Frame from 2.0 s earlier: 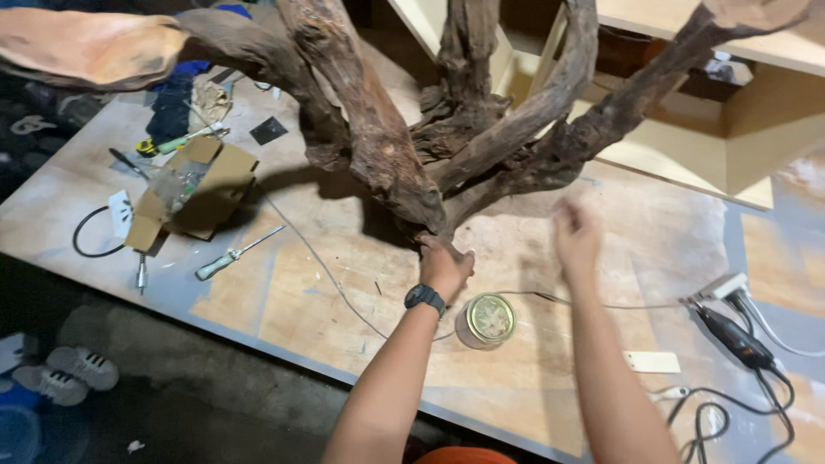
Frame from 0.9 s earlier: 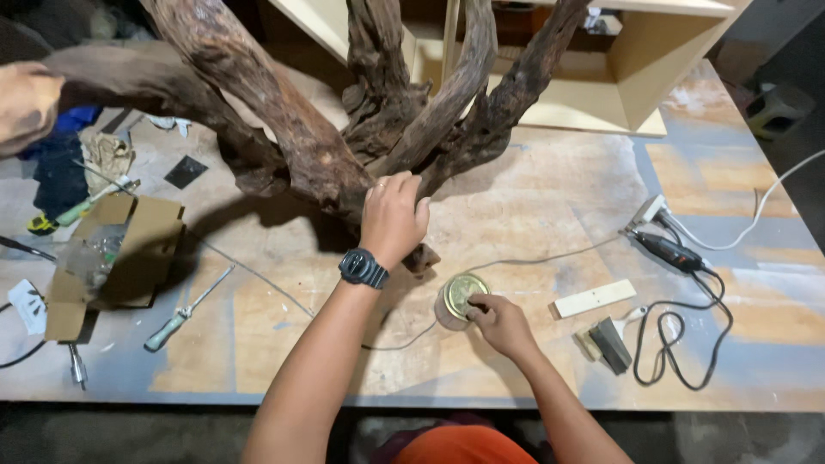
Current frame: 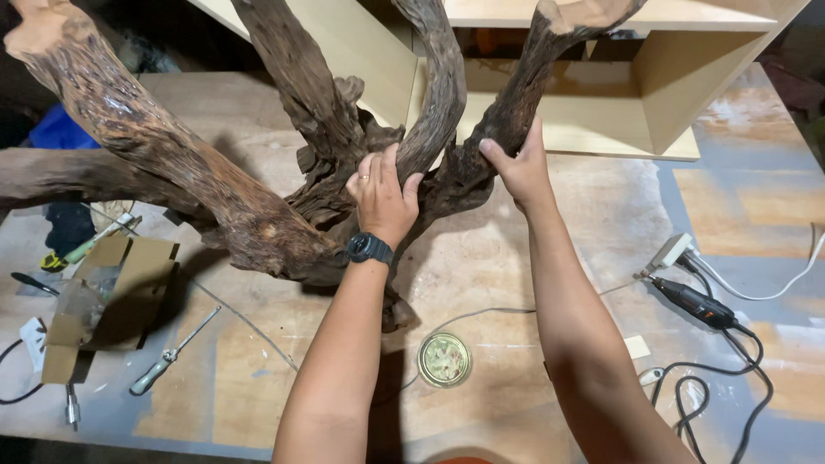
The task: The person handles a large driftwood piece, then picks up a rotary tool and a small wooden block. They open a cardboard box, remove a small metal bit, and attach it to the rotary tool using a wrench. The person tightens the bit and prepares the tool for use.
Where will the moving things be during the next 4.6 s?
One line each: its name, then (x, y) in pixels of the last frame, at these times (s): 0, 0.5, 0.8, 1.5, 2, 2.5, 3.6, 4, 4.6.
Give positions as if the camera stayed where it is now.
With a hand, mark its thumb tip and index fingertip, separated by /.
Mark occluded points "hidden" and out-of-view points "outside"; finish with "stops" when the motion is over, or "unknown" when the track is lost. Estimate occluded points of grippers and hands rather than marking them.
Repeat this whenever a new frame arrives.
large branching driftwood: (348, 174) (385, 169) (383, 167) (384, 165) (381, 165) (385, 168) (382, 164) (383, 162) (370, 169)
left hand: (421, 177)/(395, 144) (435, 193)/(410, 169) (435, 194)/(408, 168) (434, 191)/(408, 167) (489, 126)/(474, 135) (500, 127)/(486, 135) (499, 134)/(460, 134) (502, 134)/(464, 134) (412, 193)/(397, 171)
right hand: (480, 139)/(507, 112) (493, 204)/(544, 182) (489, 205)/(540, 184) (492, 206)/(539, 184) (494, 206)/(545, 184) (492, 206)/(544, 184) (491, 205)/(545, 180) stops

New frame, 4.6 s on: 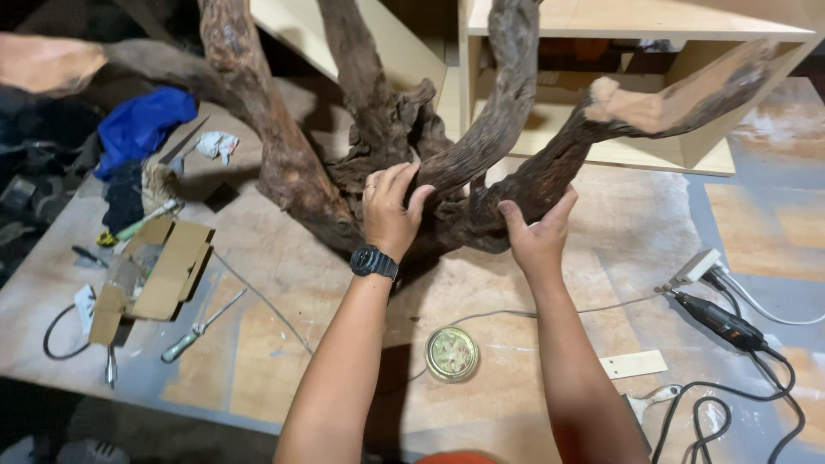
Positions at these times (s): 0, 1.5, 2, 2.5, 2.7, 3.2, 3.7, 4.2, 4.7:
large branching driftwood: (393, 161) (414, 250) stops
black corded rotary tool: (719, 322) (719, 322) (716, 324) (723, 357) (645, 396) outside (446, 453) (514, 418) (482, 438)
white-handled paintbrush: (642, 405) (643, 415) (644, 378) (644, 378) (644, 378) (644, 378) (644, 378) (636, 383) (643, 364)
grey and yellow flat sleeve: (635, 428) (632, 432) (622, 375) (622, 375) (622, 375) (622, 375) (622, 375) (608, 362) (556, 375)
left hand: (430, 186)/(417, 163) outside/(569, 453) outside/(627, 438) (649, 403)/(633, 390) (623, 386)/(621, 362) (349, 453)/(383, 429) outside/(461, 439) (538, 442)/(524, 384) (516, 461)/(496, 402)
right hand: (502, 202)/(556, 179) (690, 397)/(689, 388) (717, 346)/(732, 317) (720, 383)/(727, 355) (649, 430)/(644, 386) outside (547, 396)/(547, 386) (658, 395)/(657, 387) (661, 365)/(678, 371)

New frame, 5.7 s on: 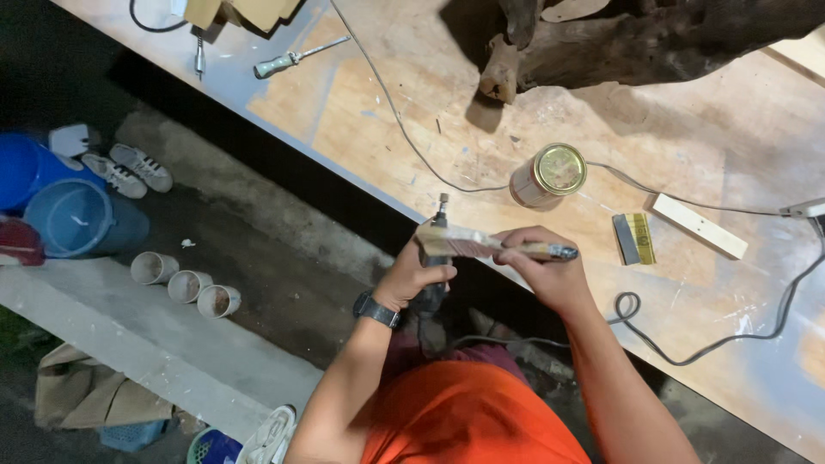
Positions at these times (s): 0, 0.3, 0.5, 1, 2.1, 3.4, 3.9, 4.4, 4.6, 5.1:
black corded rotary tool: (434, 258) (410, 263) (401, 263) (406, 277) (400, 257) (401, 244) (356, 159) (327, 110) (346, 107) (431, 120)
white-handled paintbrush: (483, 245) (473, 240) (485, 226) (486, 217) (481, 223) (461, 212) (429, 138) (412, 94) (419, 98) (419, 98)
left hand: (454, 270)/(447, 220) (413, 265)/(439, 252) (394, 273)/(440, 250) (415, 291)/(438, 263) (399, 286)/(397, 211) (409, 281)/(401, 197) (375, 184)/(368, 131) (335, 85)/(324, 84) (340, 72)/(354, 79) (445, 119)/(440, 134)
right hand: (495, 253)/(505, 245) (485, 246)/(493, 236) (490, 225)/(494, 222) (515, 213)/(519, 209) (514, 210)/(512, 208) (484, 201)/(484, 199) (447, 122)/(448, 123) (434, 92)/(428, 106) (441, 115)/(433, 122) (463, 148)/(465, 148)

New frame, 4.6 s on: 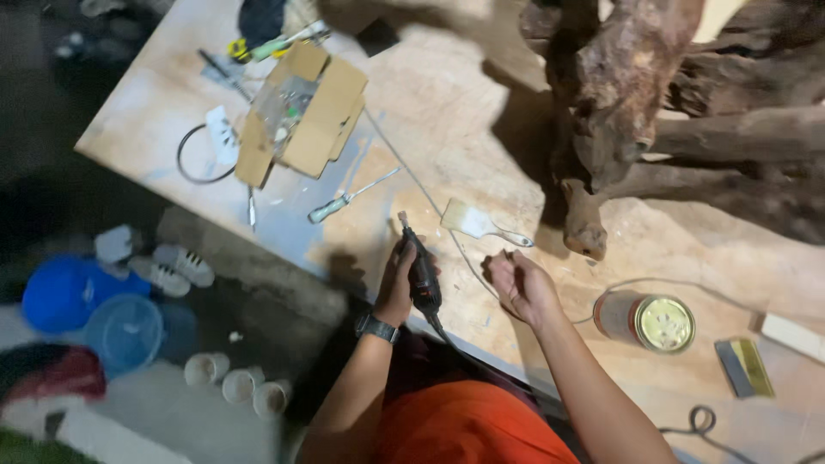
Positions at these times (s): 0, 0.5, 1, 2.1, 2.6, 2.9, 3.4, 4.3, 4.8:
black corded rotary tool: (420, 273) (535, 308) (691, 394) (732, 381) (681, 361) (589, 339) (441, 305) (395, 253) (403, 234)
grey and yellow flat sleeve: (744, 369) (744, 369) (760, 372) (674, 324) (681, 310) (700, 327) (460, 229) (450, 174) (450, 174)
small flat wooden block: (794, 339) (794, 339) (794, 339) (723, 322) (677, 314) (748, 309) (480, 213) (464, 161) (464, 161)
left hand: (413, 242)/(423, 236) (548, 311)/(538, 318) (691, 411)/(679, 399) (714, 383)/(696, 382) (672, 361)/(662, 366) (583, 316)/(582, 325) (428, 270)/(438, 280) (405, 252)/(401, 248) (349, 225)/(352, 217)
right hand: (513, 252)/(503, 257) (556, 313)/(555, 305) (763, 404)/(780, 396) (723, 356)/(734, 333) (672, 343)/(697, 328) (727, 355)/(767, 339) (478, 246)/(497, 223) (393, 282)/(410, 256) (404, 251)/(423, 237)

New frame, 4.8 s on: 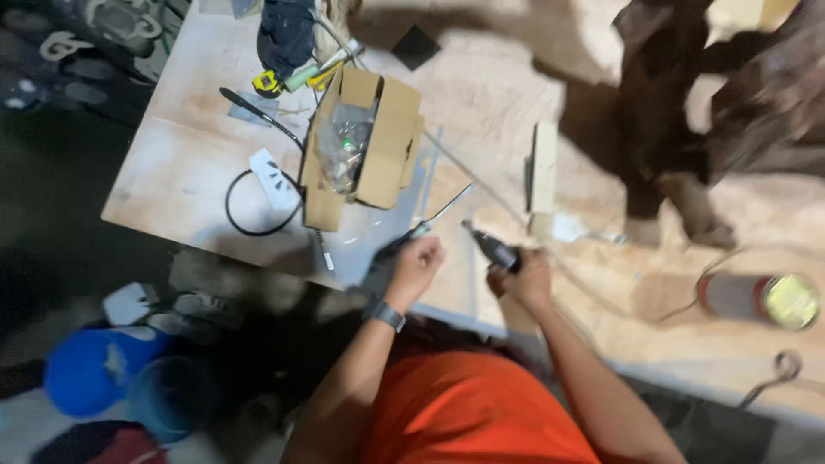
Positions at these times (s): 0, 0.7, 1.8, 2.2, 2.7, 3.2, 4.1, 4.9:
open cardboard box: (361, 142) (370, 138) (302, 40) (302, 67) (384, 171) (384, 175) (380, 171) (376, 170)
left hand: (442, 252)/(440, 242) (373, 214)/(371, 178) (267, 110)/(264, 108) (279, 149)/(282, 143) (389, 251)/(389, 224) (376, 195)/(384, 193) (377, 186)/(381, 192) (386, 187)/(382, 188)
right hand: (497, 268)/(512, 250) (498, 275)/(538, 250) (472, 245)/(507, 219) (471, 245)/(504, 219) (406, 229)/(403, 204) (398, 224)/(397, 209) (425, 227)/(428, 217) (419, 230)/(422, 221)

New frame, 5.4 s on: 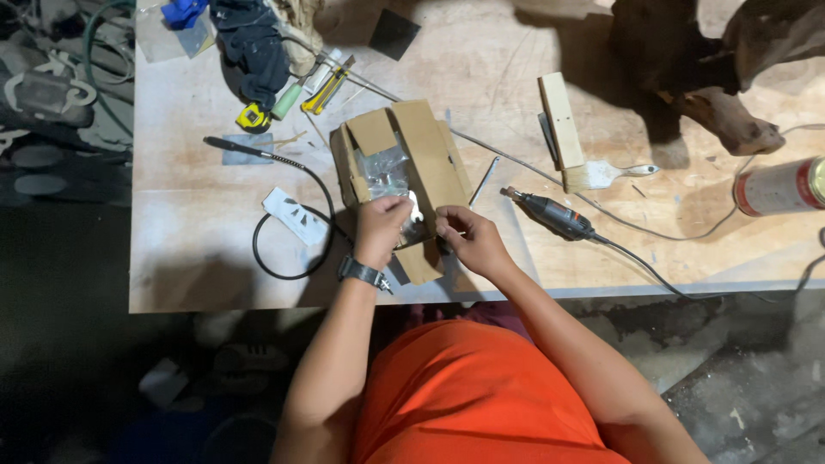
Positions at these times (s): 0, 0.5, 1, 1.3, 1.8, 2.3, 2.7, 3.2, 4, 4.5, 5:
open cardboard box: (402, 178) (402, 178) (404, 180) (403, 181) (400, 182) (399, 182) (398, 183) (398, 183) (402, 184) (358, 153) (356, 130)
small metal wrench: (414, 208) (451, 224) hidden hidden hidden hidden hidden hidden hidden hidden hidden
small clear bag of bits: (396, 213) (396, 213) (403, 202) (394, 200) (371, 186) (368, 191) (357, 190) (365, 189) (353, 165) stops
small round-headed metal bit: hidden hidden hidden hidden hidden hidden hidden hidden (434, 226) (492, 200) (491, 229)
left hand: (412, 205)/(412, 202) (399, 231)/(398, 228) (403, 219)/(407, 209) (398, 206)/(400, 194) (372, 190)/(368, 173) (367, 191)/(367, 177) (359, 190)/(364, 175) (361, 188)/(365, 176) (384, 215)/(351, 182) (321, 187)/(299, 153) (323, 167)/(297, 137)
right hand: (441, 228)/(439, 212) (441, 237)/(441, 217) (462, 230)/(456, 230) (457, 231)/(450, 232) (446, 235)/(440, 236) (444, 228)/(440, 226) (416, 210)/(421, 211) (420, 212)/(422, 210) (427, 232)/(431, 226) (495, 197)/(492, 198) (498, 227)/(489, 222)

